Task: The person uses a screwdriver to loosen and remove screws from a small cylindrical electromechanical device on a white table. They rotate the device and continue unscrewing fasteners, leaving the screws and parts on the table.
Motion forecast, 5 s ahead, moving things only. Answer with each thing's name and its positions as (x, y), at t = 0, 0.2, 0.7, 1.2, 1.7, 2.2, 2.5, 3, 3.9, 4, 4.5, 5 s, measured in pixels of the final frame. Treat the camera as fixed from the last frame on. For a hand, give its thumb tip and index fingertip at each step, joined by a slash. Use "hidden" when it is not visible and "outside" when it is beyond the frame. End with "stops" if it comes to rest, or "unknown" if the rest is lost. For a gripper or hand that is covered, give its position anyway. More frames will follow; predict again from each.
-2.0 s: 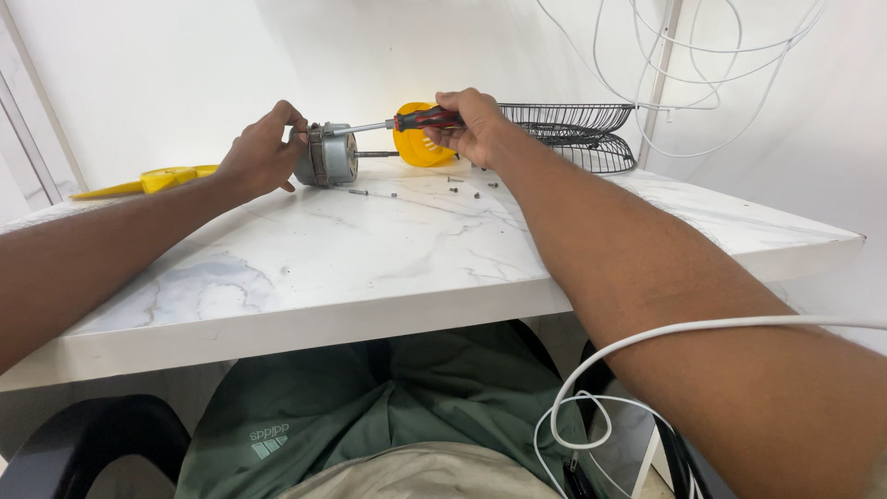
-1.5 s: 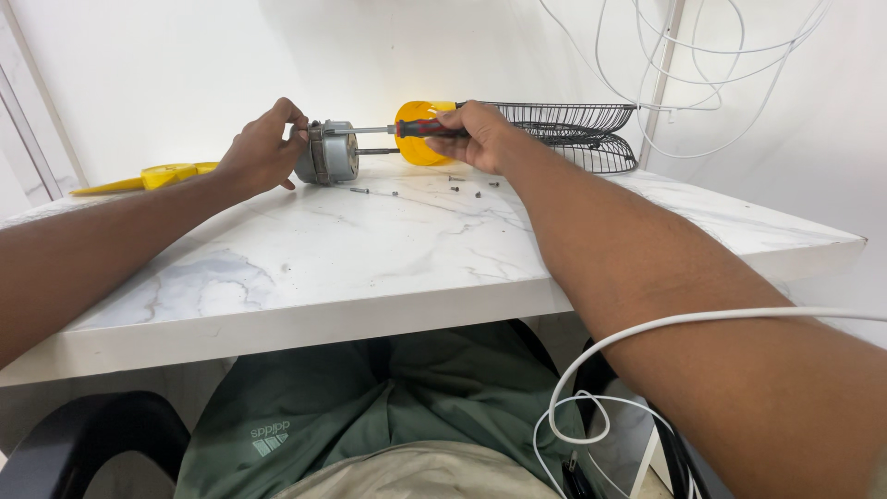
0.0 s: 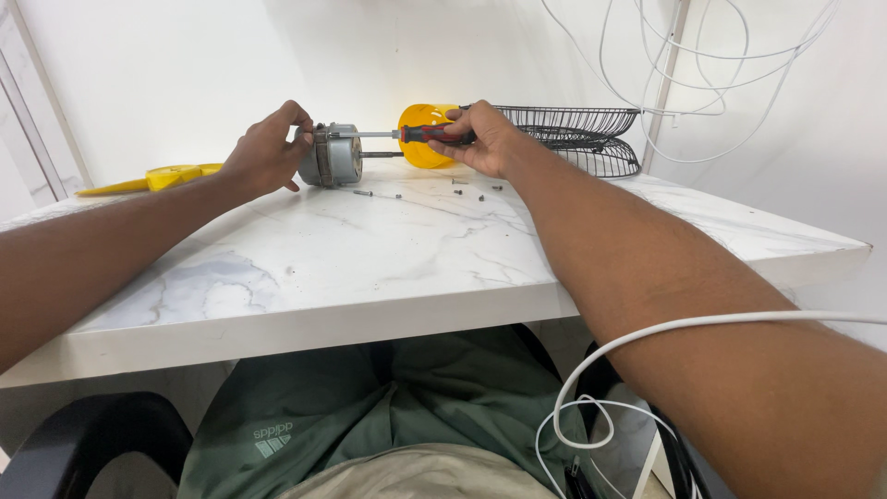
right hand: (452, 125)/(448, 117) (450, 110)/(449, 138) (447, 112)/(445, 121) (452, 88)/(446, 118) (446, 121)/(442, 133) (449, 125)/(443, 127) (447, 117)/(448, 143) (444, 118)/(439, 130) (444, 121)/(439, 132) (443, 126)/(436, 130) (450, 130)/(446, 132) (444, 121)/(438, 131)

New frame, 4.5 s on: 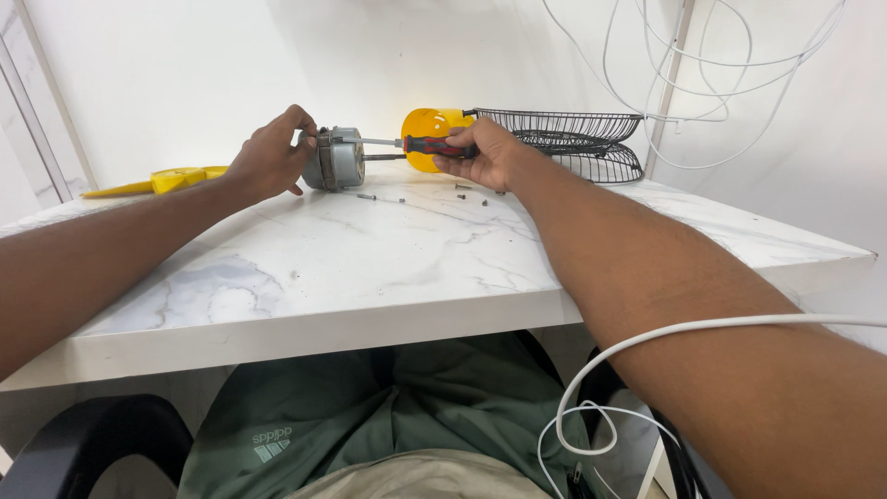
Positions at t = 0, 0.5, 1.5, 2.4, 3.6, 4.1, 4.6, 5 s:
right hand: (453, 134)/(449, 136) (447, 125)/(440, 135) (447, 124)/(451, 152) (441, 121)/(445, 147) (444, 134)/(442, 136) (447, 121)/(444, 127) stops

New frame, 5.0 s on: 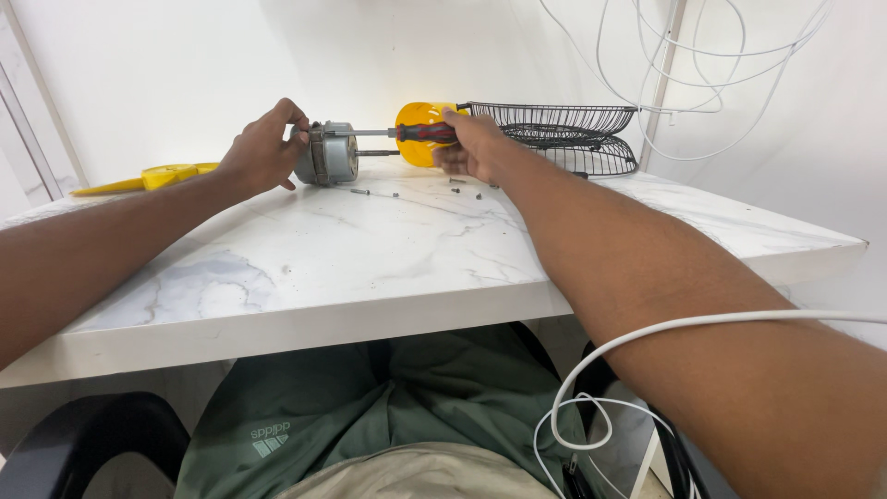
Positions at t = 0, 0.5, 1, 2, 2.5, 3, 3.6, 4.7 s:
right hand: (446, 114)/(440, 134) (453, 117)/(447, 147) (448, 112)/(445, 125) (446, 127)/(445, 149) (443, 117)/(439, 132) (448, 111)/(444, 117) (449, 104)/(444, 113) (447, 110)/(439, 121)

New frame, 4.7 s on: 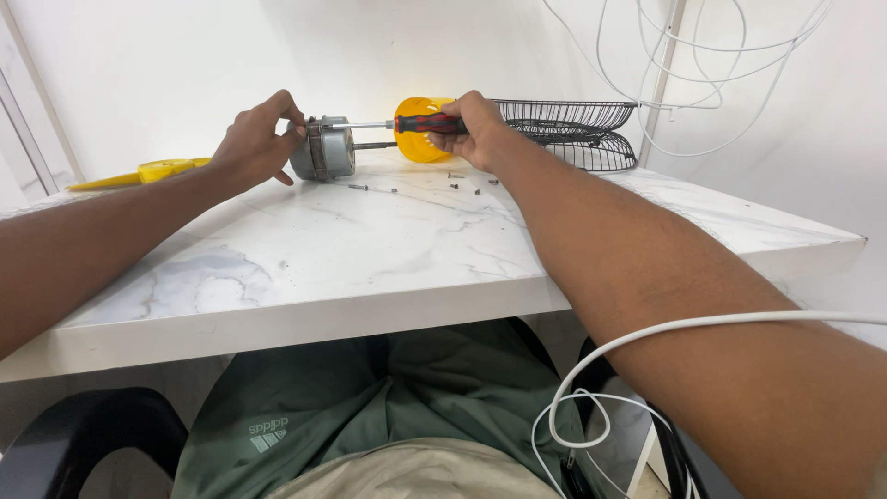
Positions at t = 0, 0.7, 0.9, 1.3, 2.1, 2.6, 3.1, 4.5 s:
right hand: (448, 105)/(439, 115) (445, 114)/(440, 124) (459, 104)/(448, 114) (448, 103)/(441, 111) (441, 102)/(444, 95) (443, 94)/(441, 113) (437, 102)/(432, 115) (449, 106)/(443, 95)

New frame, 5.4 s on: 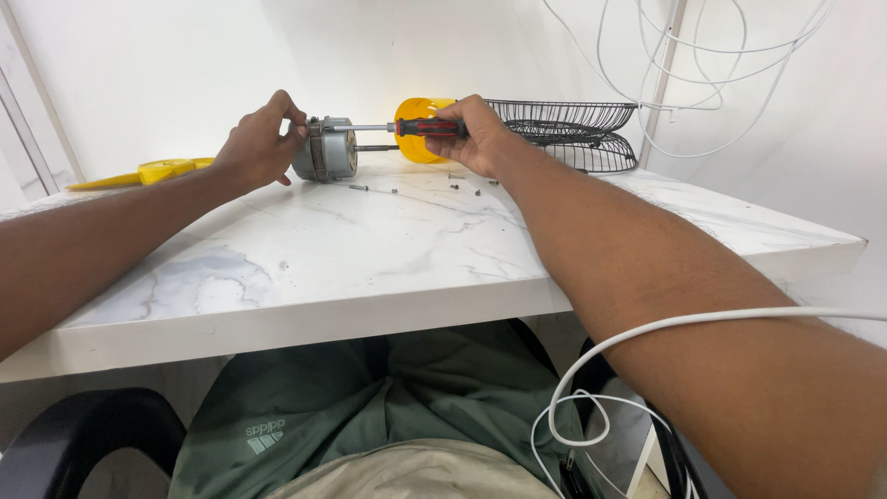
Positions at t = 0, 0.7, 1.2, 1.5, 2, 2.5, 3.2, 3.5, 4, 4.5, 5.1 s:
right hand: (438, 104)/(434, 114) (441, 108)/(440, 127) (438, 117)/(433, 119) (436, 118)/(435, 132) (437, 119)/(431, 122) (437, 103)/(441, 133) (444, 113)/(440, 121) (437, 103)/(434, 117) (438, 113)/(436, 120) (446, 112)/(438, 114) (441, 110)/(436, 121)

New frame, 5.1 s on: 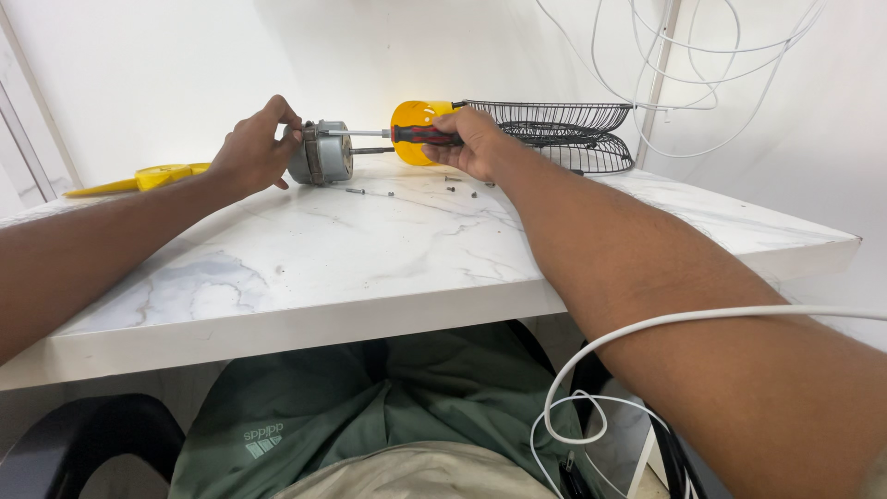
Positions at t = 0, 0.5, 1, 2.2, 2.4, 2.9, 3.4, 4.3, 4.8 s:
right hand: (437, 113)/(432, 124) (437, 122)/(433, 125) (438, 113)/(440, 141) (436, 116)/(436, 135) (430, 124)/(427, 134) (432, 115)/(435, 145) (429, 117)/(431, 137) (447, 112)/(442, 130) (438, 126)/(433, 150)

